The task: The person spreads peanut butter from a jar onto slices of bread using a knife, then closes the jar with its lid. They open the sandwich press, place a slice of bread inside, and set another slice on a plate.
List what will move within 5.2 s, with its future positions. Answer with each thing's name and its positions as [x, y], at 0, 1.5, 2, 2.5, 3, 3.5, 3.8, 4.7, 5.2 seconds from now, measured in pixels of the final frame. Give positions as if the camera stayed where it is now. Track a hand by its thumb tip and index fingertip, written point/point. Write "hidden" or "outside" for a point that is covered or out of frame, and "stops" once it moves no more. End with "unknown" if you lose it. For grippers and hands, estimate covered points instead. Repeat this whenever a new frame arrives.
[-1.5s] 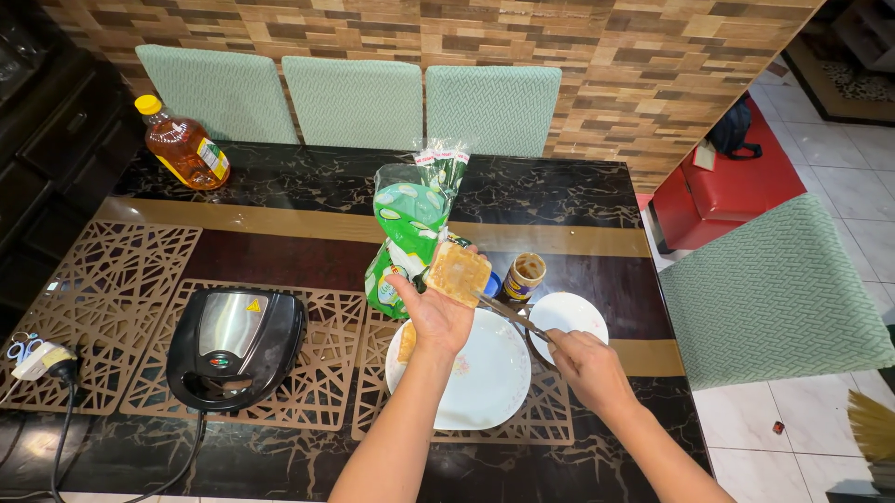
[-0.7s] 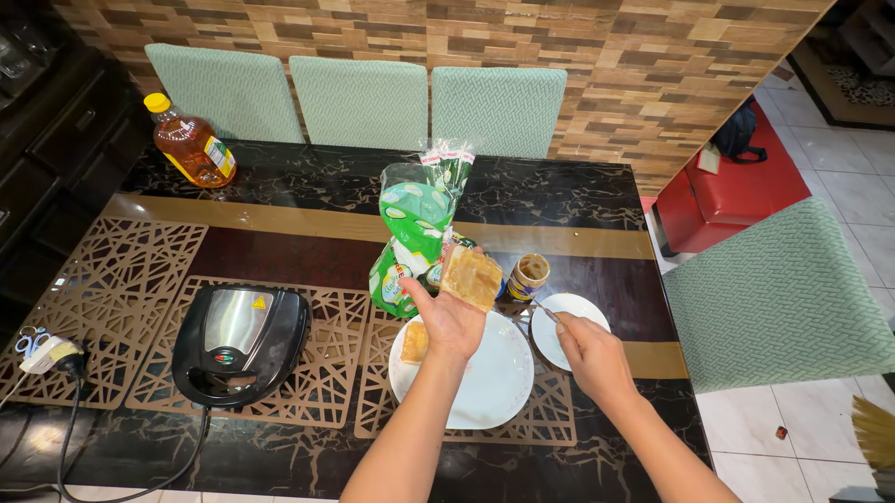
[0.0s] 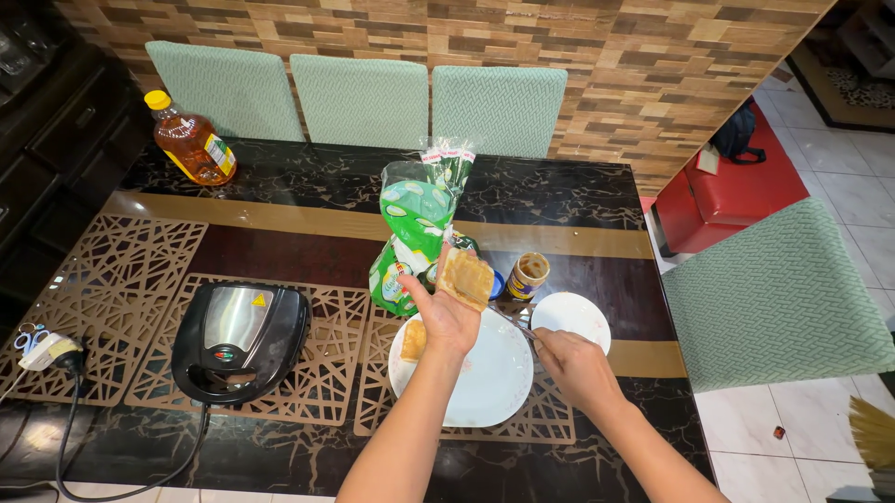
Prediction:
metal table knife: [526, 328] [513, 311] [509, 323] [509, 317] [510, 319] [508, 314] [515, 318] [541, 294] [540, 310]
left hand: [398, 279]/[452, 244] [404, 284]/[468, 258] [393, 284]/[456, 251] [396, 284]/[451, 249] [387, 288]/[443, 250] [385, 283]/[444, 247] [380, 283]/[438, 248] [380, 276]/[447, 241] [379, 277]/[445, 244]
right hand: [539, 349]/[536, 333] [534, 334]/[532, 321] [534, 350]/[531, 332] [533, 343]/[530, 325] [541, 346]/[534, 327] [534, 339]/[532, 324] [543, 343]/[538, 326] [562, 318]/[562, 307] [558, 328]/[557, 318]

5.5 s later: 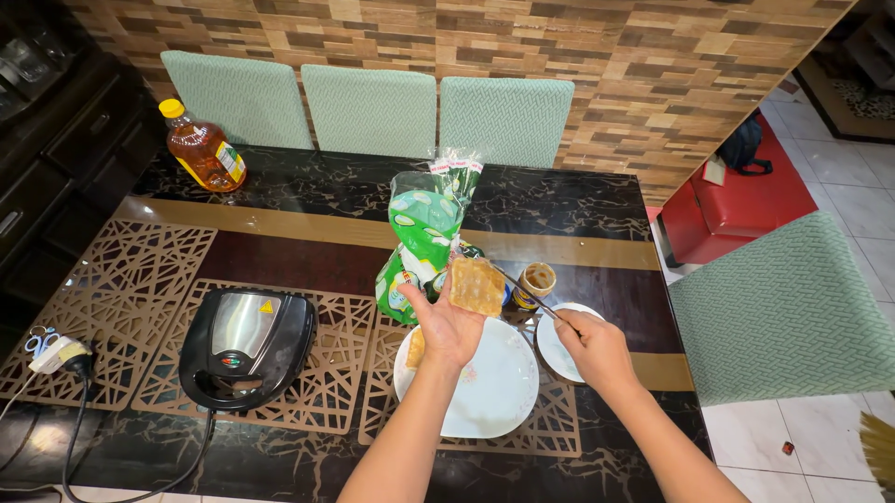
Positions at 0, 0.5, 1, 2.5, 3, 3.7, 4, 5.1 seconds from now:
metal table knife: [540, 303] [528, 305] [520, 310] [541, 307] [541, 299] [530, 315] [525, 330] [538, 339]
left hand: [396, 289]/[460, 256] [397, 287]/[459, 256] [408, 284]/[470, 260] [391, 287]/[453, 255] [391, 287]/[453, 256] [393, 287]/[451, 257] [389, 287]/[444, 259] [385, 293]/[440, 263]
right hand: [558, 322]/[557, 313] [553, 328]/[552, 318] [544, 329]/[540, 319] [560, 328]/[560, 319] [566, 323]/[566, 313] [556, 334]/[552, 323] [555, 348]/[550, 338] [565, 356]/[561, 345]

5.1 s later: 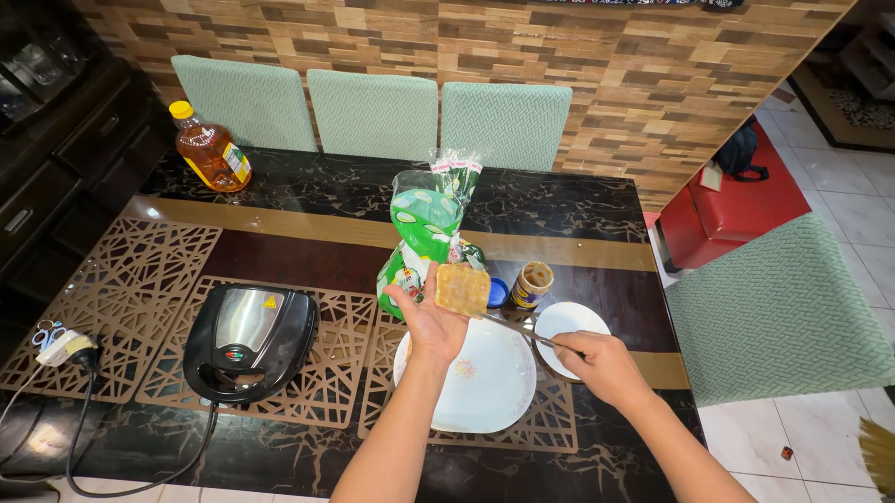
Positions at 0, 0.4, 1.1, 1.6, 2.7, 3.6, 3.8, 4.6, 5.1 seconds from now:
bread slice with peanut butter: [461, 291] [466, 289] [460, 312] [465, 331] [466, 329] [453, 344] [455, 350] [469, 353] [468, 351]
metal table knife: [533, 335] [537, 338] [546, 338] [523, 349] [520, 348] [504, 366] [506, 371] [514, 373] [530, 374]
left hand: [382, 289]/[437, 261] [381, 289]/[436, 261] [424, 302]/[449, 287] [427, 325]/[453, 310] [434, 330]/[454, 315] [433, 349]/[439, 338] [436, 353]/[439, 345] [451, 357]/[450, 357] [453, 351]/[454, 352]
right hand: [559, 351]/[556, 341] [565, 357]/[559, 345] [571, 357]/[568, 350] [545, 365]/[542, 356] [543, 364]/[539, 353] [523, 379]/[522, 372] [524, 383]/[522, 375] [531, 387]/[530, 378] [550, 393]/[548, 381]

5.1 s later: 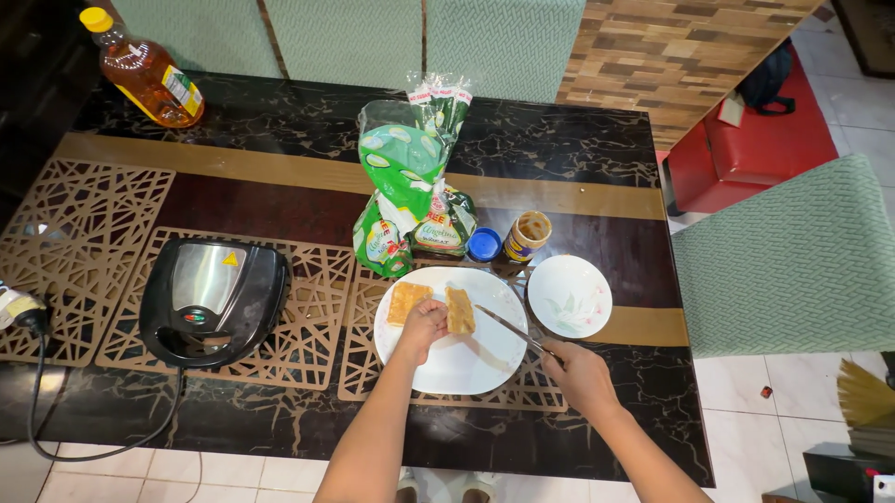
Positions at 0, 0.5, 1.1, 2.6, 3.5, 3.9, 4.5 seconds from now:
metal table knife: [524, 337] [524, 337] [522, 333] [514, 336] [538, 311] [557, 294] [577, 287]
left hand: [444, 309]/[446, 310] [429, 307]/[427, 310] [402, 311]/[403, 308] [422, 323]/[424, 322] [452, 313]/[443, 303] [465, 304]/[456, 294] [480, 299]/[471, 290]
right hand: [544, 356]/[543, 343] [544, 356]/[543, 342] [541, 353]/[542, 343] [531, 353]/[531, 342] [560, 331]/[558, 321] [576, 312]/[575, 303] [591, 303]/[591, 294]

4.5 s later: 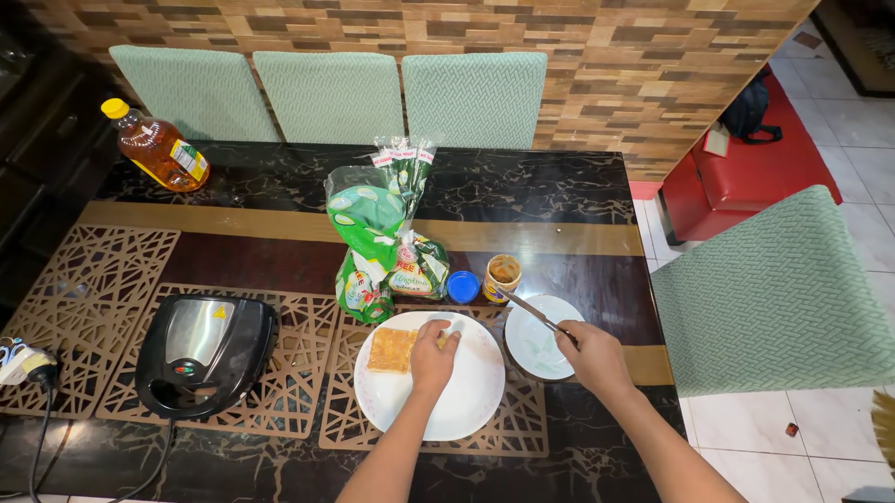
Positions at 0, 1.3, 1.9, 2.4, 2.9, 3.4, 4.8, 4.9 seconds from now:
metal table knife: [545, 320] [577, 320] [572, 323] [572, 328] [576, 323] [591, 326] [568, 321] [568, 320]
left hand: [457, 335]/[448, 327] [491, 333]/[481, 322] [489, 334]/[479, 321] [485, 339]/[477, 327] [500, 339]/[490, 326] [530, 343]/[517, 332] [544, 360]/[531, 352] [544, 361]/[530, 352]
right hand: [559, 335]/[561, 326] [594, 339]/[597, 332] [586, 342]/[590, 333] [583, 347]/[587, 338] [592, 340]/[595, 331] [613, 343]/[613, 334] [584, 338]/[585, 331] [584, 337]/[584, 332]

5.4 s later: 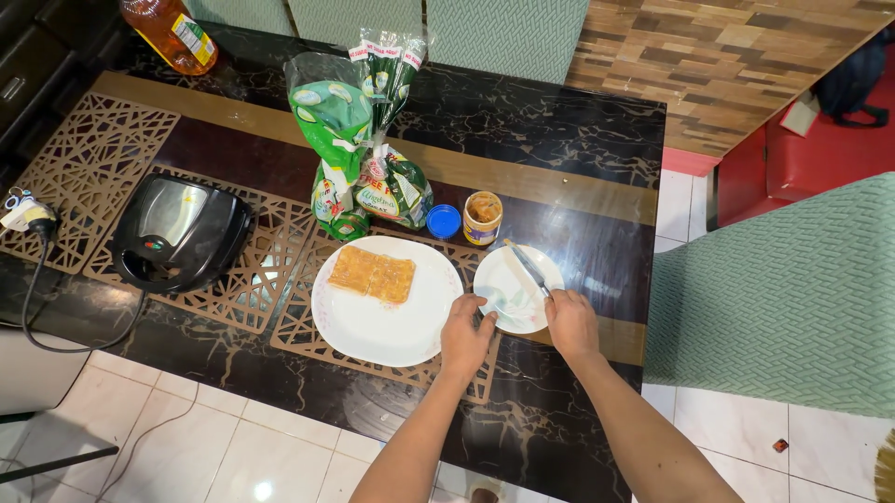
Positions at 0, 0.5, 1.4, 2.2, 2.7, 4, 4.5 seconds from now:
metal table knife: [538, 281] [538, 278] [534, 276] [534, 276] [534, 277] [543, 300] [530, 288]
left hand: [492, 314]/[483, 304] [493, 314]/[483, 302] [491, 308]/[483, 296] [492, 308]/[483, 297] [491, 311]/[483, 300] [507, 325]/[497, 307] [486, 297]/[478, 280]
right hand: [549, 301]/[553, 295] [549, 300]/[554, 293] [541, 296]/[546, 291] [540, 293]/[545, 294] [536, 297]/[546, 291] [556, 308]/[569, 291] [542, 291]/[558, 276]

